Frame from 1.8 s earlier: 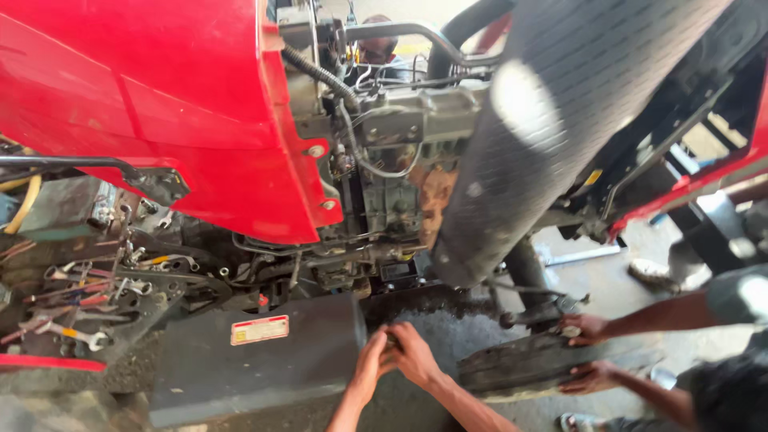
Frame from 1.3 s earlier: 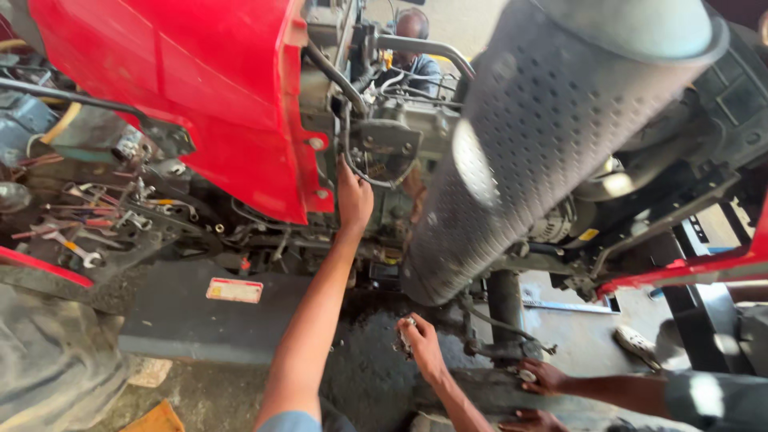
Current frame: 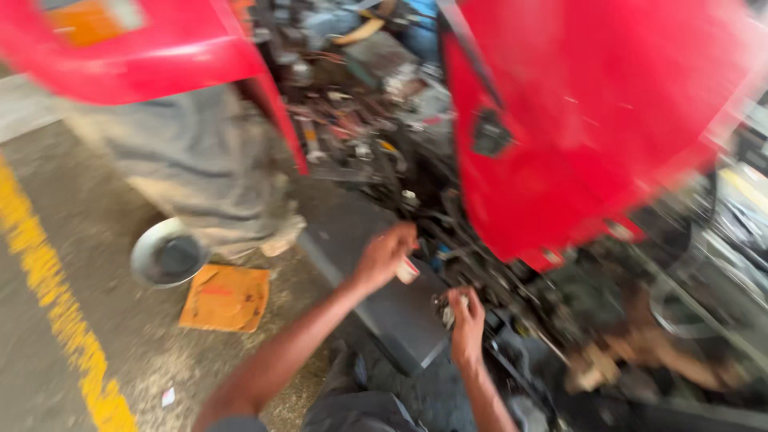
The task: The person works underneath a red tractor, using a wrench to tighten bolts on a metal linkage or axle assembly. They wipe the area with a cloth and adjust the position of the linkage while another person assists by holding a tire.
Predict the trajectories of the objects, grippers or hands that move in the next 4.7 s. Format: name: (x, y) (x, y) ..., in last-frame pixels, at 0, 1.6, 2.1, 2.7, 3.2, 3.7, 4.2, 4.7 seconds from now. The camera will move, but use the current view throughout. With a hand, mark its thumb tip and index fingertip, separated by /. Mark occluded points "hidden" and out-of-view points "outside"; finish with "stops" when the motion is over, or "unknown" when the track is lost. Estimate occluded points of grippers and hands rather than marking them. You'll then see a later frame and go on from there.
dirty white cloth rag: (448, 312) (299, 153) (425, 412) (429, 426) (429, 388) (451, 323) (435, 324) (437, 321)
left hand: (410, 244)/(411, 232) (305, 135)/(323, 133) (433, 409)/(437, 403) (431, 403)/(436, 401) (449, 366)/(453, 359) (463, 313)/(478, 308) (451, 314)/(464, 308) (454, 311)/(466, 305)
right hand: (453, 294)/(448, 293) (314, 123)/(318, 116) (452, 399)/(459, 380) (427, 415)/(422, 402) (457, 387)/(458, 379) (466, 320)/(486, 315) (456, 318)/(473, 313) (457, 316)/(474, 310)

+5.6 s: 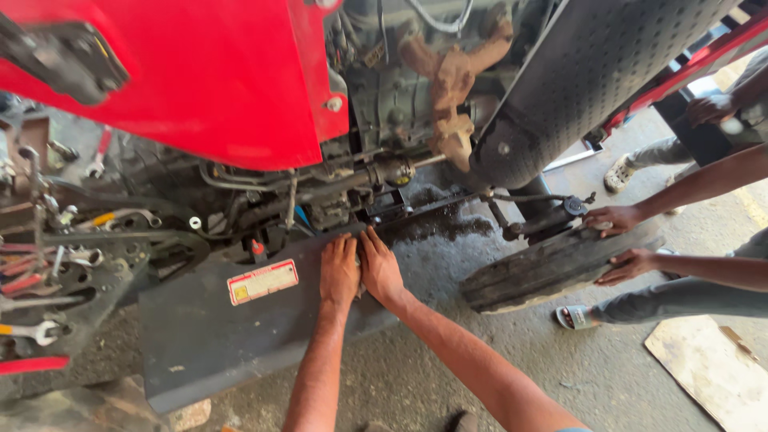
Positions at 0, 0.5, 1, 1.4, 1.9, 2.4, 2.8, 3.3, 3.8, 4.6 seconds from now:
dirty white cloth rag: (360, 276) (364, 284) (362, 284) (358, 279) (360, 277) (358, 280) (350, 272) (586, 102) (556, 93) (570, 93)
left hand: (354, 255)/(353, 239) (353, 260)/(352, 240) (352, 262)/(352, 240) (349, 263)/(349, 239) (351, 256)/(350, 235) (350, 254)/(348, 236) (352, 235)/(351, 216) (537, 33)/outside (504, 41)/(479, 12) (514, 39)/(496, 10)
right hand: (363, 254)/(365, 233) (378, 103)/(384, 109) outside outside (379, 112)/(376, 115) (369, 276)/(370, 251) (578, 35)/outside (598, 35)/outside (586, 34)/outside (602, 25)/outside

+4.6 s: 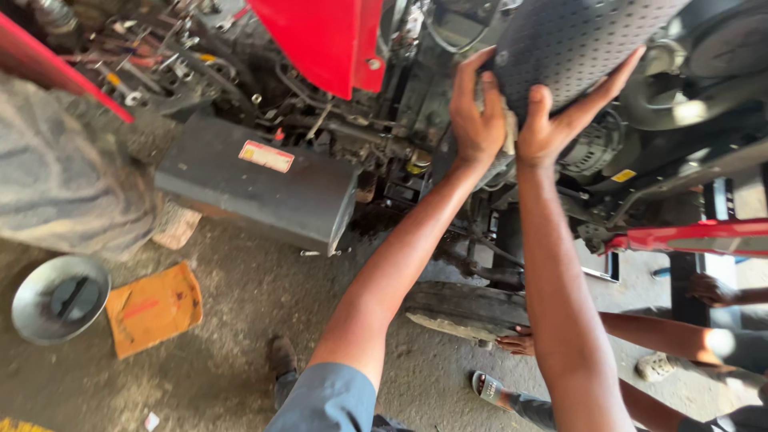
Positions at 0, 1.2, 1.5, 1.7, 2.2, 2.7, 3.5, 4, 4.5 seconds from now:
dirty white cloth rag: (509, 130) (518, 137) (519, 146) (513, 145) (505, 128) (504, 132) (495, 140) stops
left hand: (488, 71)/(491, 50) (503, 78)/(508, 56) (509, 83)/(514, 65) (505, 81)/(513, 70) (503, 72)/(510, 74) (503, 76)/(510, 79) (494, 82)/(497, 91) stops
right hand: (540, 93)/(637, 62) (554, 103)/(653, 74) (563, 112)/(660, 81) (560, 117)/(658, 88) (558, 121)/(655, 93) (557, 126)/(652, 100) (544, 128)/(633, 103) stops

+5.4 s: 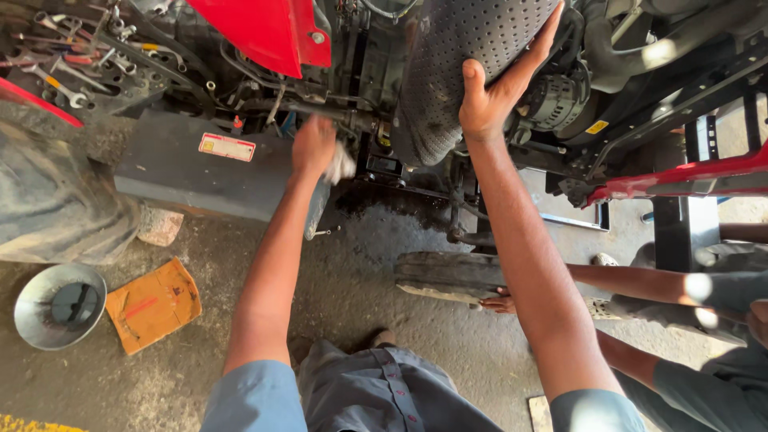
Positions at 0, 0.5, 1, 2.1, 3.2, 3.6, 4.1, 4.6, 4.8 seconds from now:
dirty white cloth rag: (340, 164) (312, 244) (310, 239) (300, 232) (300, 230) (304, 229) (322, 253) (341, 278) (380, 305)
left hand: (331, 128)/(326, 120) (312, 220)/(300, 195) (311, 215)/(301, 189) (308, 212)/(304, 195) (307, 206)/(308, 203) (316, 213)/(311, 203) (314, 219)/(303, 194) (345, 253)/(343, 235) (374, 280)/(374, 271)
right hand: (468, 73)/(559, 20) (476, 73)/(564, 16) (499, 69)/(579, 27) (481, 37)/(548, 8) (459, 11)/outside (462, 10)/outside (462, 25)/(523, 2) (437, 79)/(453, 68) (379, 205)/(370, 180)

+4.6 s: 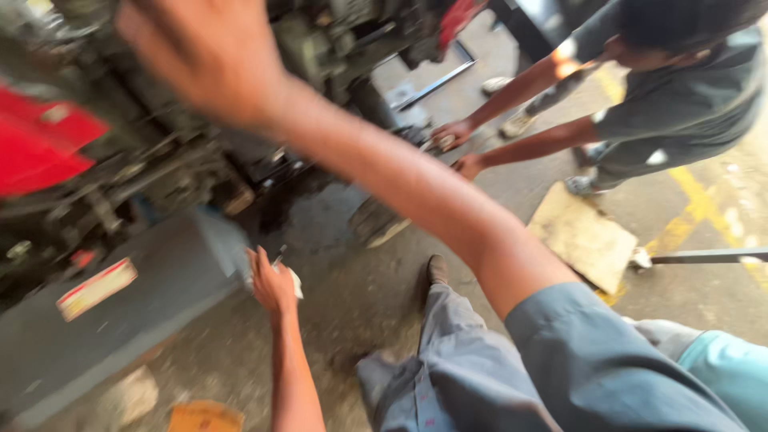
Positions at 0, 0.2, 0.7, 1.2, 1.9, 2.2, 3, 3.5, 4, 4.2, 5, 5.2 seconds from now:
dirty white cloth rag: (292, 284) (346, 275) (370, 232) (379, 222) (380, 225) (374, 223) (378, 222) (378, 220) (405, 245) (395, 273) (186, 350) (124, 376)
left hand: (276, 261)/(259, 248) (324, 260)/(317, 252) (349, 242)/(331, 251) (363, 241)/(350, 251) (369, 239)/(351, 250) (365, 237)/(347, 241) (366, 234)/(347, 240) (364, 235)/(345, 240) (378, 256)/(364, 253) (365, 276)/(354, 274) (150, 354)/(105, 348) (87, 375)/(36, 379)
right hand: (143, 33)/(143, 3) (247, 209)/(210, 196) (353, 216)/(341, 207) (351, 219)/(342, 211) (354, 218)/(348, 205) (352, 215)/(347, 206) (351, 214)/(348, 202) (346, 214)/(347, 203) (355, 205)/(352, 195) (365, 204)/(360, 193) (185, 308)/(187, 336) (137, 307)/(138, 325)

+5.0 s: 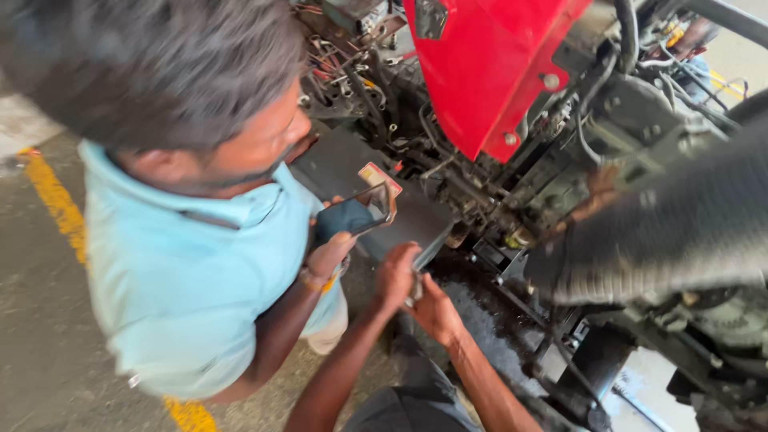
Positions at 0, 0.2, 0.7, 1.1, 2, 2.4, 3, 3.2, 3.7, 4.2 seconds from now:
dirty white cloth rag: (414, 288) (376, 253) (360, 229) (359, 234) (357, 240) (379, 220) (398, 208) (439, 236) hidden hidden
small metal bolt: hidden hidden hidden hidden (387, 155) (417, 208) (490, 273) (491, 266) (510, 263) hidden
left hand: (407, 269)/(416, 250) (375, 235)/(376, 216) (360, 219)/(358, 200) (355, 219)/(353, 198) (359, 219)/(361, 204) (374, 200)/(376, 194) (402, 192)/(406, 187) (444, 228)/(453, 218) (480, 241)/(487, 237) (477, 257)/(477, 258)
right hand: (430, 280)/(409, 283) (416, 251)/(403, 253) (365, 139)/(366, 137) (359, 129)/(357, 129) (398, 158)/(392, 155) (422, 214)/(422, 212) (489, 281)/(492, 276) (491, 270)/(494, 264) (509, 264)/(511, 262) (516, 255)/(521, 252)

